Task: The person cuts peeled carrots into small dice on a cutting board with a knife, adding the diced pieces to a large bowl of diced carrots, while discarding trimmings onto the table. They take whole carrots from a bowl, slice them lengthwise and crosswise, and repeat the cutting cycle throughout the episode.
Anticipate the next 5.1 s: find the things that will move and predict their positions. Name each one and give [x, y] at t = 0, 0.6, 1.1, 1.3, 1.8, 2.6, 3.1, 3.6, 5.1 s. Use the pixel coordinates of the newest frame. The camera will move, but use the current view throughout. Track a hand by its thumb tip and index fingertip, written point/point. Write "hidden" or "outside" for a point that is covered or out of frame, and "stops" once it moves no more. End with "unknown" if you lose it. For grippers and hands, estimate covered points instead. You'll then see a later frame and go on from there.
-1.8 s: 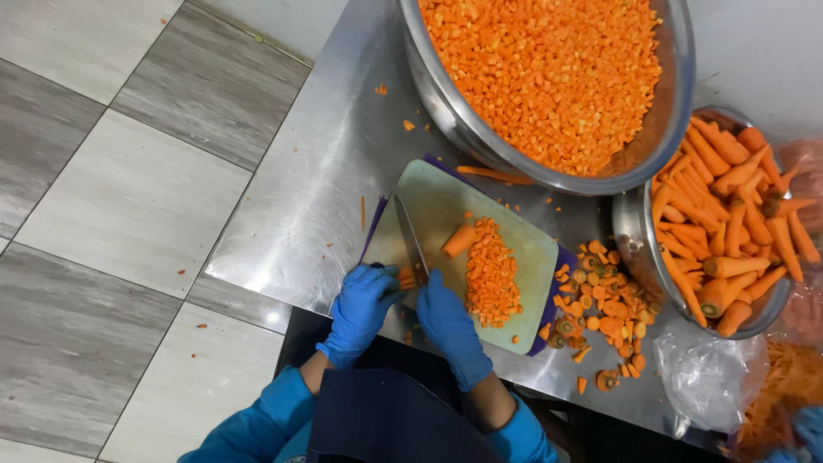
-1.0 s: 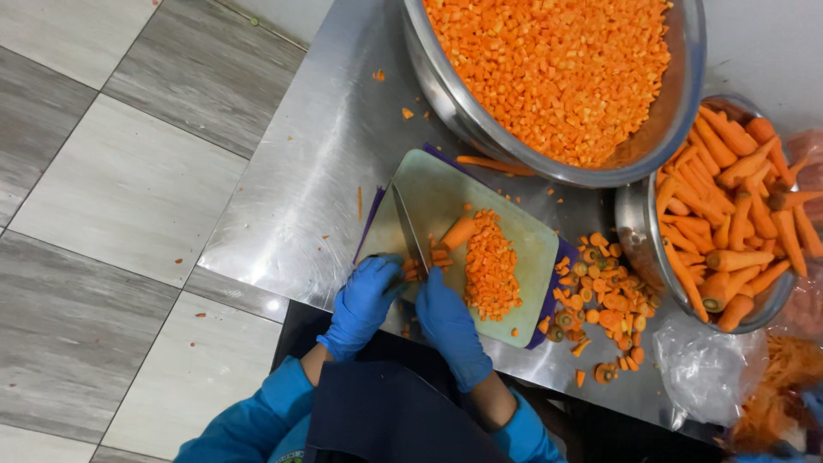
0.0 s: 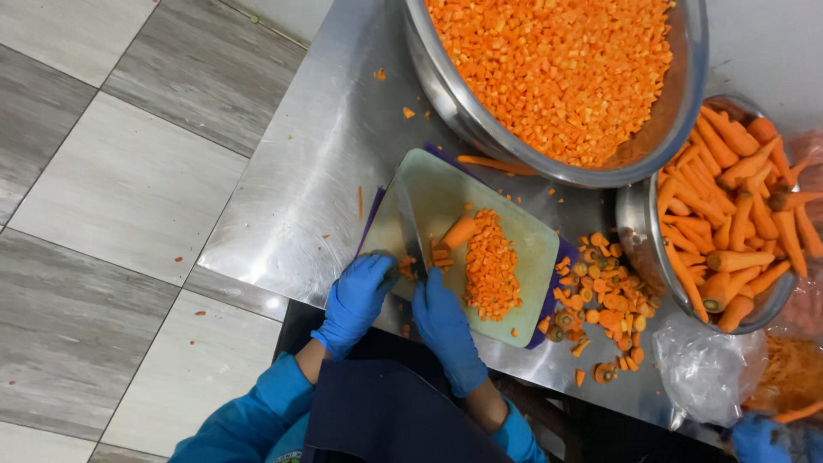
kitchen knife: [413, 242] [418, 259] [432, 231] [423, 230] [413, 242] [425, 247] [418, 246] [416, 248] [413, 252]
peeled carrot chunk: [458, 233] [452, 228] [407, 257] [400, 250] [410, 258] [413, 258] [414, 259] [413, 262] [398, 262]
bunch of carrot sticks: [406, 266] [431, 258] hidden hidden hidden hidden hidden hidden hidden
left hand: [393, 282]/[392, 267] [445, 246]/[481, 222] [421, 256]/[412, 237] [403, 249]/[397, 237] [397, 246]/[426, 216] [398, 245]/[434, 217] [390, 250]/[426, 224] [391, 254]/[423, 224] [376, 255]/[408, 237]
right hand: [417, 290]/[432, 272] [417, 293]/[425, 284] [430, 278]/[440, 270] [427, 286]/[438, 269] [426, 301]/[438, 281] [434, 297]/[444, 281] [427, 310]/[438, 288] [423, 295]/[432, 285] [420, 304]/[431, 289]

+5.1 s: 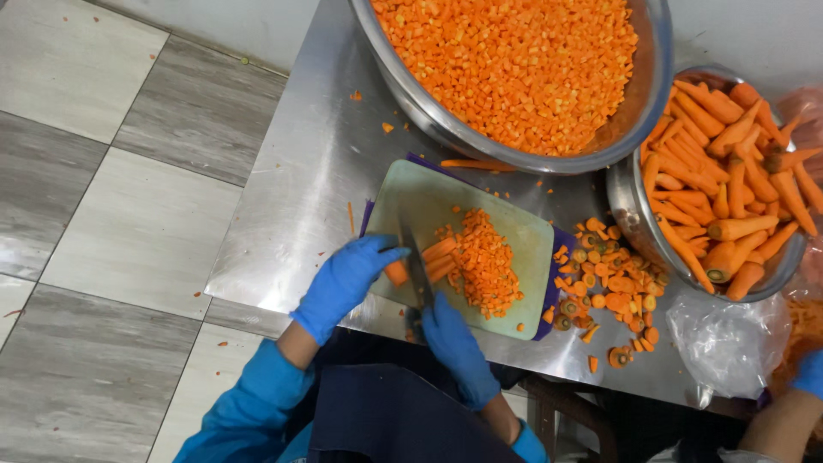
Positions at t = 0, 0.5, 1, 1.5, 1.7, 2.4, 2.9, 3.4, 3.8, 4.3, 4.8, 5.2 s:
kitchen knife: [414, 260] [427, 254] [434, 270] [413, 269] [410, 260] [397, 277] [384, 284] [382, 283] [371, 288] [398, 255] [401, 260] [394, 259]
peeled carrot chunk: [397, 270] [409, 267] [410, 283] [402, 273] [403, 278] [389, 278] [392, 279] [393, 280] [389, 284] [389, 287] [400, 274] [402, 277]
left hand: [374, 266]/[401, 245] [412, 278]/[410, 247] [420, 300]/[420, 263] [403, 272]/[404, 256] [396, 273]/[390, 252] [389, 286]/[376, 265] [390, 289]/[385, 250] [398, 289]/[397, 248] [388, 291]/[384, 249] [388, 306]/[394, 293] [409, 291]/[389, 245] [386, 256]/[406, 223]
right hand: [427, 310]/[436, 294] [436, 310]/[449, 292] [443, 318]/[449, 303] [425, 325]/[437, 303] [427, 327]/[439, 301] [419, 332]/[427, 304] [410, 338]/[418, 316] [405, 334]/[411, 312] [382, 328]/[392, 312] [407, 303]/[411, 289] [420, 321]/[426, 304] [407, 315]/[415, 294]

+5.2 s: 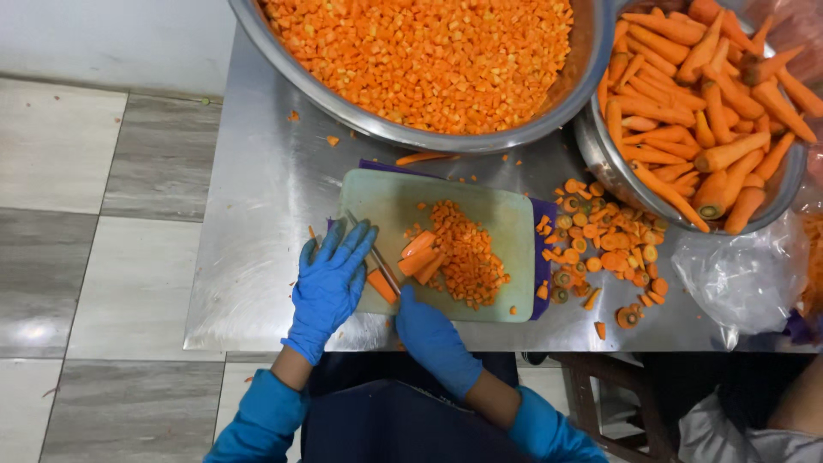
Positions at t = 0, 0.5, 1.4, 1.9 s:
kitchen knife: [381, 264] [379, 270] [385, 249] [368, 247]
peeled carrot chunk: [382, 284] [381, 289] [366, 274] [369, 277]
left hand: [363, 267]/[373, 229] [360, 286]/[368, 241] [362, 295]/[352, 268] [368, 298]/[352, 281]
right hand: [405, 317]/[410, 293] [403, 316]/[408, 296] [410, 298]/[415, 286] [396, 290]/[403, 281]

